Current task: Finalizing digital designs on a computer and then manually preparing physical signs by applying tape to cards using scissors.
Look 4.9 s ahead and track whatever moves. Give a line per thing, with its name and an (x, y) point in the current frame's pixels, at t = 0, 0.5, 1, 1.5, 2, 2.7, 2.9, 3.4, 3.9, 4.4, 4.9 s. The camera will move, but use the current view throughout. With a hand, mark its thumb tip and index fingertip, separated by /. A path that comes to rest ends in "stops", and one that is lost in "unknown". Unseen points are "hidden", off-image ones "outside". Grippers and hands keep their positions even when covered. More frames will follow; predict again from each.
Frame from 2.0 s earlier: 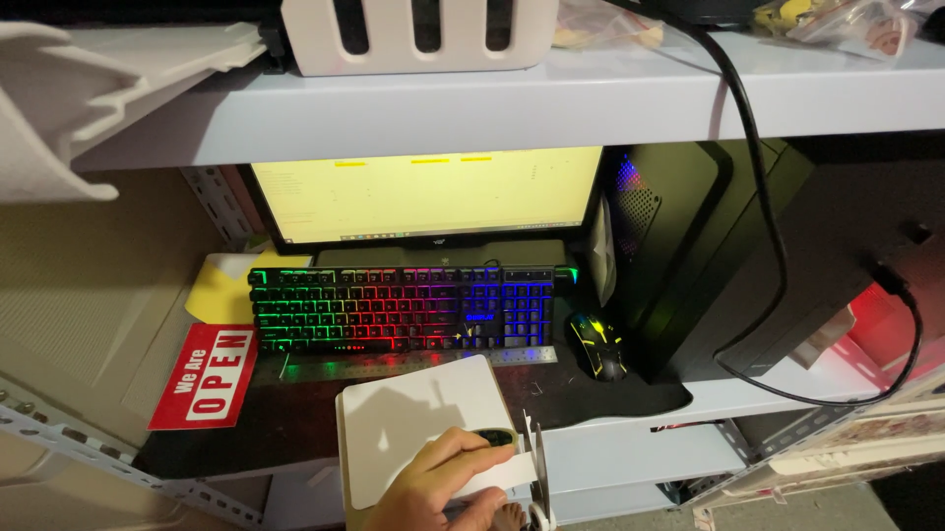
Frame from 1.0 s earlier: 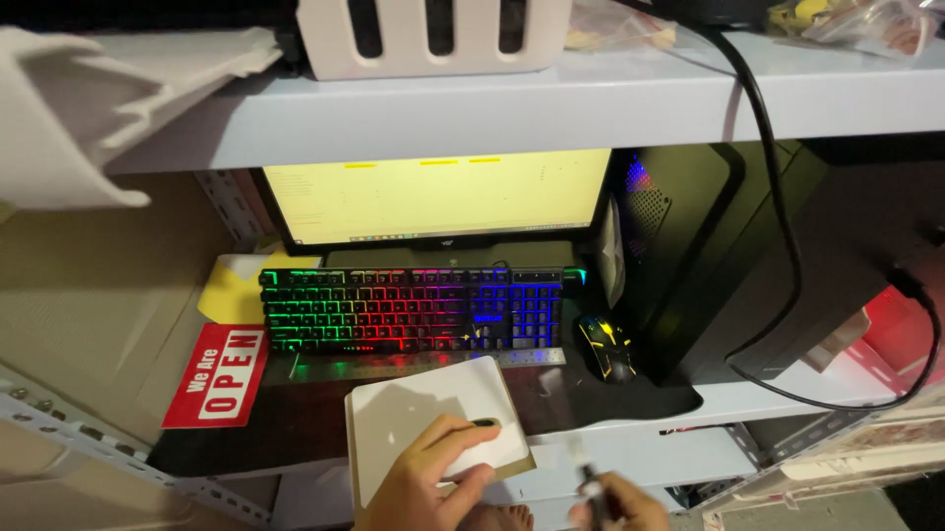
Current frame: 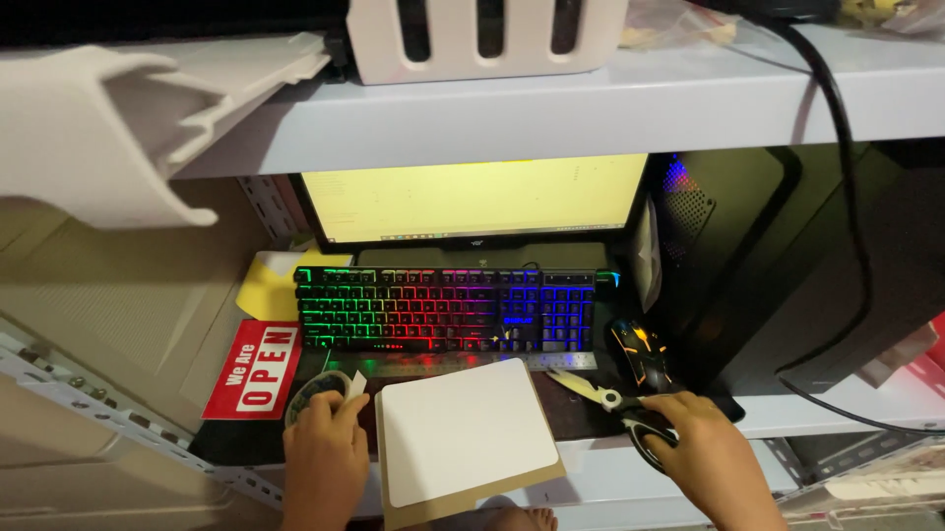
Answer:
black and white scissors: (617, 404) (595, 402) (583, 403) stops
roll of white tape: (320, 400) (327, 388) (434, 400) (587, 420) (552, 432) (457, 421) (448, 421) (488, 415) (494, 409) (489, 411) (504, 411)
white card on brown cardboard backing: (467, 434) (456, 440) (457, 434) (461, 438) (441, 413) (426, 408) stops
left hand: (358, 431)/(363, 397) (364, 420)/(368, 387) (442, 460)/(428, 416) (387, 460)/(339, 415) (362, 425)/(343, 376) (421, 431)/(427, 428) (420, 432)/(423, 433) (372, 430)/(376, 435) (363, 434)/(367, 433) (364, 436)/(363, 437) (363, 439)/(363, 441)
right hand: (651, 446)/(646, 407) (626, 432)/(613, 397) (533, 485)/(522, 467) (609, 444)/(589, 437) (553, 432)/(552, 453) (446, 425)/(454, 441) (439, 432)/(449, 444) (474, 415)/(494, 407) (509, 387)/(510, 406) (488, 424)/(489, 412) (512, 426)/(514, 414)

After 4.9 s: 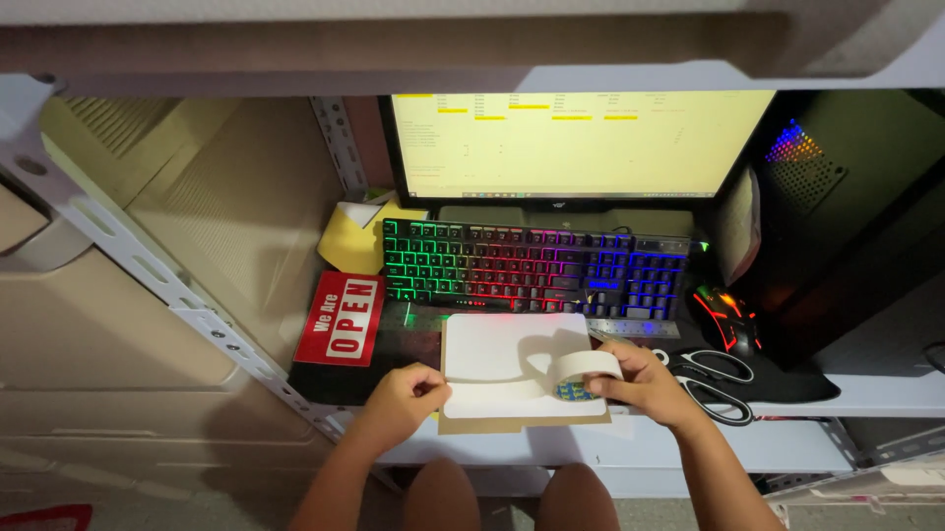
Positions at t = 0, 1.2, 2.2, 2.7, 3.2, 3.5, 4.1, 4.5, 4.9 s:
roll of white tape: (585, 375) (586, 380) (616, 384) (630, 388) (627, 390) (629, 377) (652, 356) (646, 357) (653, 367)
right hand: (593, 390)/(596, 379) (605, 369)/(598, 380) (599, 379)/(631, 384) (606, 391)/(605, 381) (591, 399)/(604, 382) (632, 394)/(607, 379) (611, 410)/(621, 339) (601, 397)/(599, 380) (604, 385)/(602, 375)

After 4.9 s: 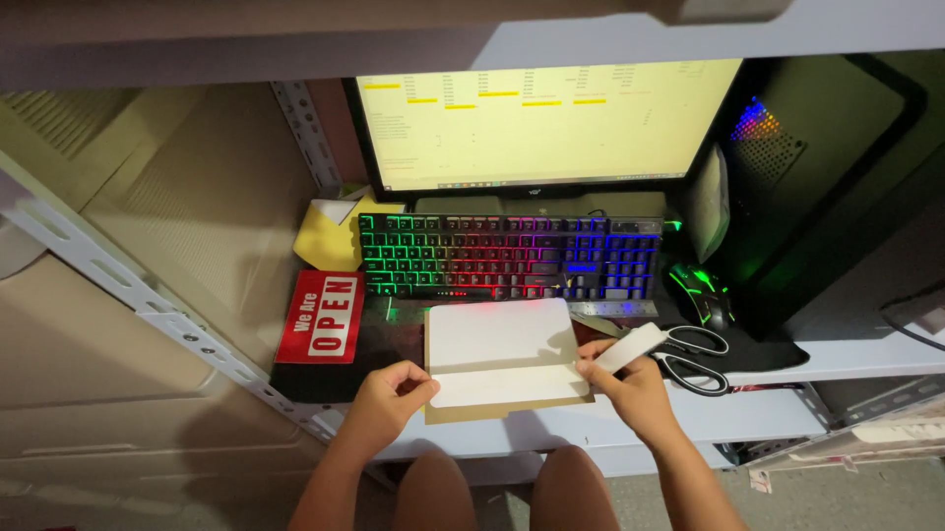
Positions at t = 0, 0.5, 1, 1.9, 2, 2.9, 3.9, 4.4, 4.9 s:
roll of white tape: (631, 348) (623, 357) (621, 356) (623, 357) (622, 348) (611, 338) (609, 357) stops
white card on brown cardboard backing: (503, 354) (503, 354) (503, 354) (499, 349) (501, 339) stops
left hand: (432, 389)/(431, 395) (434, 396)/(427, 401) (434, 389)/(430, 390) (429, 383)/(427, 386) (429, 367)/(426, 364) (423, 362)/(425, 366) (433, 379)/(422, 389) stops
right hand: (584, 368)/(582, 359) (571, 386)/(574, 367) (568, 382)/(574, 367) (567, 377)/(571, 367) (570, 366)/(577, 353) (563, 364)/(563, 333) (561, 373)/(566, 357) (559, 374)/(561, 362) (560, 374)/(563, 369)

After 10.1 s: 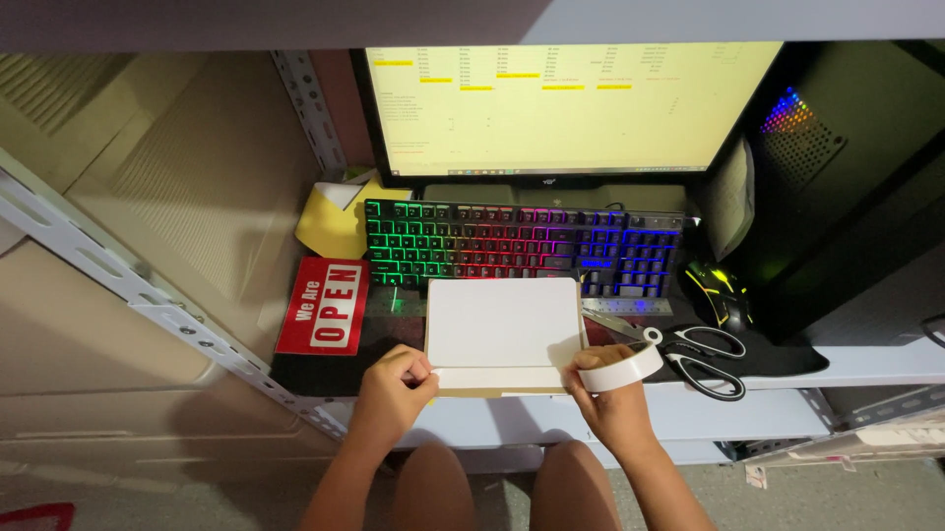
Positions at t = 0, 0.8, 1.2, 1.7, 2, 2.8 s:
left hand: (431, 382)/(419, 390) (431, 383)/(420, 392) (434, 387)/(431, 369) (531, 445)/(503, 368) (482, 438)/(442, 372) (571, 436)/(558, 373)
right hand: (569, 377)/(573, 365) (564, 381)/(570, 367) (565, 381)/(571, 368) (565, 381)/(571, 367) (564, 381)/(570, 370) (598, 408)/(588, 353)

